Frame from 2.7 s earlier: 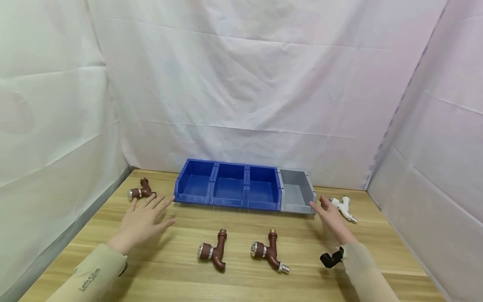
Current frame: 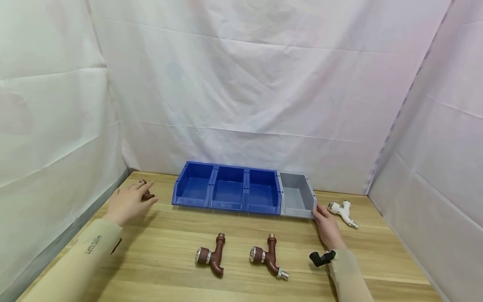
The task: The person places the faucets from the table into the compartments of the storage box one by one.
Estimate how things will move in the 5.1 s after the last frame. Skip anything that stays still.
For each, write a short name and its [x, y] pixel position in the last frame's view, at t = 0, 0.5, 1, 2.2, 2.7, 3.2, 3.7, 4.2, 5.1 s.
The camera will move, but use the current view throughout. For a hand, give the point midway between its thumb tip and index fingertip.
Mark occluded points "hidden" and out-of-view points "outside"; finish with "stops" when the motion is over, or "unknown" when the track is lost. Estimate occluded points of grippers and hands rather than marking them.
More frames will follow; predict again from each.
left hand: [155, 190] [153, 190] [149, 191] [148, 195] [149, 197] [153, 197] stops

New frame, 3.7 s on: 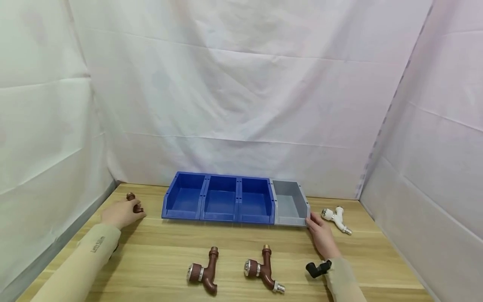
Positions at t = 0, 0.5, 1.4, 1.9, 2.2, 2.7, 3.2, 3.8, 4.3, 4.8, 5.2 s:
brown faucet: [134, 206] [134, 206] [134, 206] [135, 205] [133, 204] [133, 202] [132, 201] [130, 199] stops
left hand: [140, 211] [141, 211] [140, 213] [140, 211] [140, 209] [139, 206] [138, 203] stops

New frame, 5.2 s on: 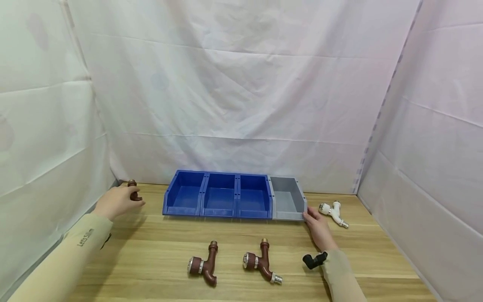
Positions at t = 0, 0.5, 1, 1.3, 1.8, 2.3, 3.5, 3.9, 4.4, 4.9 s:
brown faucet: [133, 194] [134, 192] [135, 191] [136, 191] [137, 190] [140, 187] [144, 186] stops
left hand: [140, 198] [142, 196] [143, 195] [144, 194] [145, 193] [147, 192] [152, 190] stops

